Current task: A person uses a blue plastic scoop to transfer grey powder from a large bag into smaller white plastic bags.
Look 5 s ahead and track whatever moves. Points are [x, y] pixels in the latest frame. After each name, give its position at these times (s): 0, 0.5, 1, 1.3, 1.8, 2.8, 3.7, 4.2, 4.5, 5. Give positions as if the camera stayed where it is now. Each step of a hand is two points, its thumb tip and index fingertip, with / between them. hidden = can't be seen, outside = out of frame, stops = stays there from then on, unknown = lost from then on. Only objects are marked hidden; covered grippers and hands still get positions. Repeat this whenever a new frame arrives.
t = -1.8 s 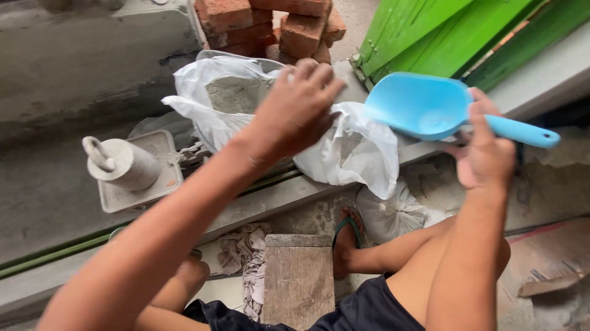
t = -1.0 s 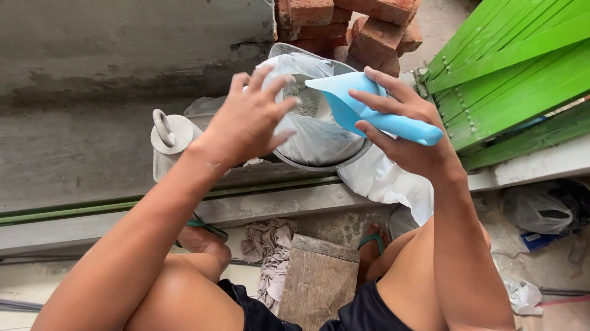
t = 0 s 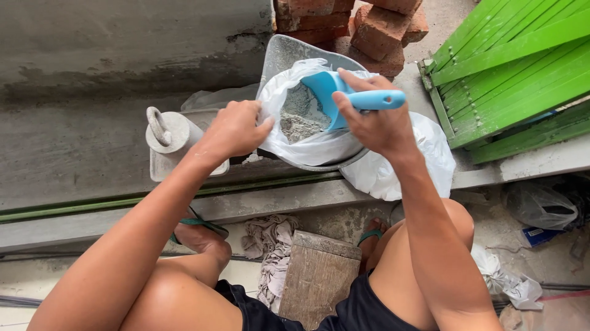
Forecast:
blue plastic scoop: [334, 94] [329, 99] [331, 102] [343, 100] [353, 92] [395, 62] [409, 41] [410, 42] [404, 45] [409, 58]
large white plastic bag of grey powder: [302, 118] [303, 120] [308, 117] [312, 116] [310, 117] [314, 105] [298, 99] [309, 112] [305, 111] [313, 111]
left hand: [271, 124]/[260, 121] [279, 114]/[274, 122] [285, 111]/[280, 113] [284, 100]/[280, 102] [275, 88]/[272, 99] [259, 74]/[261, 44] [386, 96]/[380, 100] [345, 94]/[350, 95] [349, 102]/[363, 102] [287, 67]/[308, 68]
right hand: [334, 96]/[339, 75] [340, 89]/[339, 73] [342, 90]/[340, 80] [366, 91]/[359, 84] [389, 80]/[376, 76] [455, 69]/[428, 57] [473, 54]/[440, 40] [477, 58]/[441, 42] [472, 61]/[438, 44] [492, 73]/[450, 55]

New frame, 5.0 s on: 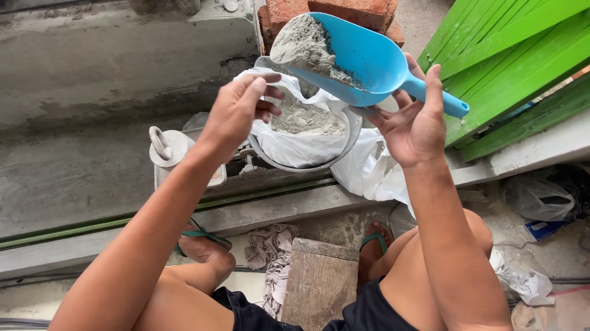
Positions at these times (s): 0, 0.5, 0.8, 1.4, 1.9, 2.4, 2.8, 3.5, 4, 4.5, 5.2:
blue plastic scoop: [369, 64] [494, 126] [487, 188] [407, 173] [402, 140] hidden hidden [381, 150] [382, 145] [383, 140] [398, 156]
large white plastic bag of grey powder: [297, 120] [285, 110] stops
smaller white plastic bag: [371, 169] [371, 169] [409, 163] [439, 152] [414, 150] [435, 156] [400, 138] [386, 141] [429, 126] [445, 131] [442, 142]
left hand: [262, 80]/[282, 80] [407, 174]/[392, 133] [381, 143]/[388, 117] [387, 138]/[420, 115] [375, 119]/[399, 92] [418, 131]/[441, 109] [413, 170]/[434, 161] [423, 173]/[423, 175] [434, 108]/[440, 81] [417, 177]/[411, 167] [391, 154]/[380, 147]
right hand: [437, 70]/[405, 58] [576, 154]/[532, 130] [553, 220]/[522, 198] [436, 180]/[424, 175] [395, 155]/[394, 137] [388, 162]/[385, 145] [379, 169]/[383, 154] [416, 184]/[417, 170] [385, 167]/[385, 151] [381, 158]/[379, 141] [393, 161]/[386, 151]

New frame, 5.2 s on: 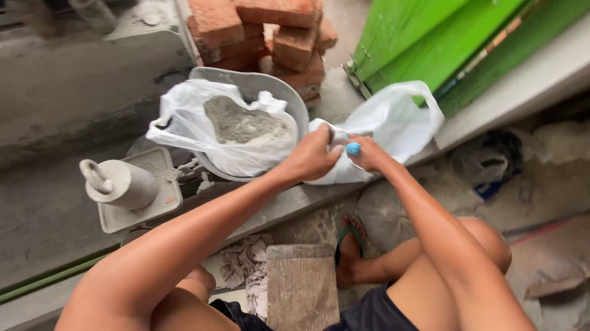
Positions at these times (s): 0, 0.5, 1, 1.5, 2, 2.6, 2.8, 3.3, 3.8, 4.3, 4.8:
blue plastic scoop: [352, 148] [348, 144] [345, 140] [371, 123] [396, 14] [235, 129] [256, 114] [255, 120] [256, 114] [260, 113] [262, 110]
large white plastic bag of grey powder: [230, 124] [230, 124] [230, 124] [230, 124] [244, 124] [227, 134] [235, 132] [250, 136] [244, 129] [238, 126] [239, 127]
smaller white plastic bag: [380, 131] [376, 129] [379, 130] [359, 141] stops
left hand: [342, 148]/[330, 143] [338, 149]/[333, 146] [338, 144]/[326, 127] [344, 133]/[342, 114] [198, 114]/[173, 104] [190, 121]/[199, 118] [187, 131]/[189, 117] [239, 118]/[230, 93] [216, 83]/[203, 90] [193, 73]/[190, 91] [201, 140]/[188, 155]
right hand: [348, 153]/[341, 146] [340, 155]/[337, 153] [332, 146]/[340, 144] [373, 108]/[364, 109] [459, 90]/[446, 23] [250, 151]/[228, 130] [253, 143]/[245, 129] [268, 144]/[256, 135] [260, 134]/[253, 129] [261, 130]/[246, 119] [264, 118]/[256, 99]

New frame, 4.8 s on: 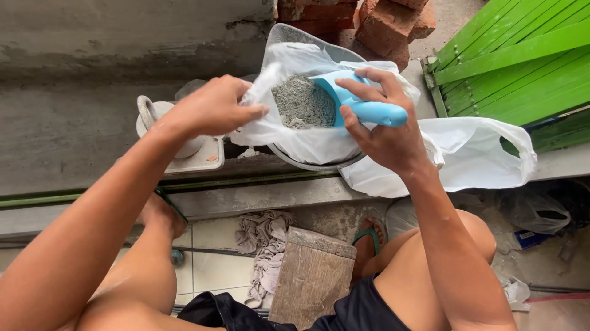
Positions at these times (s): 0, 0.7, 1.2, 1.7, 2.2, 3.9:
blue plastic scoop: [346, 97] [327, 106] [326, 106] [331, 103] [336, 101] [512, 122]
large white plastic bag of grey powder: [309, 106] [308, 111] [308, 111] [308, 109] [312, 111] [321, 117]
left hand: [265, 110]/[248, 122] [277, 112]/[287, 112] [273, 109]/[282, 107] [268, 119]/[276, 122] [275, 105]/[276, 109] unknown
right hand: [346, 107]/[342, 82] [328, 123]/[323, 95] [335, 120]/[333, 105] [363, 123]/[370, 114] [357, 117]/[366, 109] [552, 160]/[530, 159]

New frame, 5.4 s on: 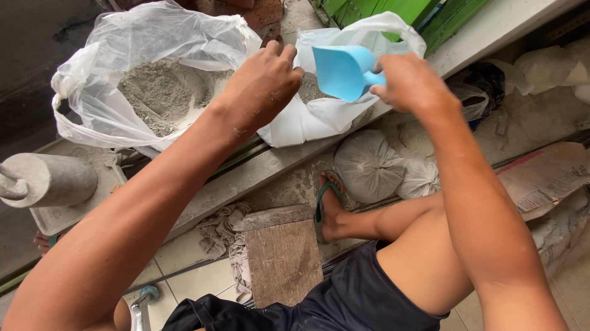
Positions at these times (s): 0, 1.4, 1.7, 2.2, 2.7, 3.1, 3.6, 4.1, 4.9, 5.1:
blue plastic scoop: [348, 73] [171, 20] [223, 26] [245, 29] outside outside [253, 40] [169, 98] [183, 81] [182, 87]
large white plastic bag of grey powder: [157, 87] [157, 87] [157, 87] [157, 87] [200, 91] [196, 91] [171, 95] [161, 97] [141, 103] [172, 98]
smaller white plastic bag: [336, 87] [316, 92] stops
left hand: [287, 76]/[284, 84] [81, 75]/[94, 81] [67, 73]/[135, 95] [116, 44]/[121, 36] [235, 72]/[228, 49] [244, 52]/[237, 26] [182, 9]/outside [100, 119]/[100, 137] [46, 82]/[39, 91] [131, 99]/[115, 106]
right hand: [374, 94]/[379, 77] [342, 31]/outside outside [247, 21]/outside outside outside [273, 53]/outside [166, 128]/[133, 85] [169, 78]/[167, 44] [170, 85]/[169, 48]

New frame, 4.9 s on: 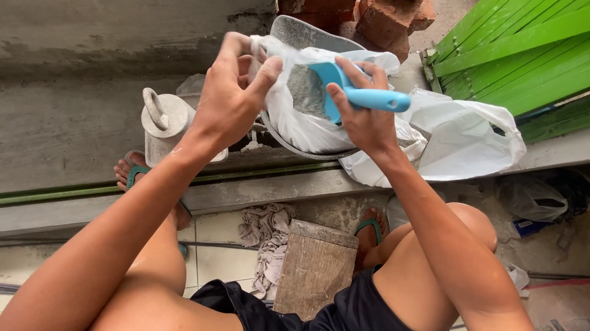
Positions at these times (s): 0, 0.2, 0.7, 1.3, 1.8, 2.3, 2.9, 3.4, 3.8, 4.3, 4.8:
blue plastic scoop: [337, 90] [336, 95] [333, 94] [354, 87] [373, 80] [396, 73] [554, 115] [502, 177] [430, 152] [400, 146] [395, 150]
large white plastic bag of grey powder: [309, 97] [316, 99] [319, 98] [315, 98] [317, 99] [322, 99] [304, 92] stops
smaller white plastic bag: [442, 138] [442, 138] [442, 138] [442, 138] [442, 138] [442, 138] [442, 138] [434, 146] [457, 136] [469, 131] [468, 134]
left hand: [278, 60]/[261, 63] [308, 91]/[275, 89] [293, 89]/[289, 104] [284, 87]/[286, 102] [280, 85]/[284, 96] [292, 86]/[276, 117] [458, 46]/[440, 34] [378, 163]/[391, 156] [399, 141]/[418, 146] [400, 131]/[436, 131] [390, 134]/[420, 132]
right hand: [332, 85]/[339, 58] [333, 91]/[338, 61] [333, 93]/[344, 63] [372, 87]/[376, 61] [411, 86]/[406, 63] [440, 90]/[427, 60] outside [535, 187]/[538, 171] [431, 155]/[437, 134] [394, 159]/[391, 143] [391, 154]/[389, 137]

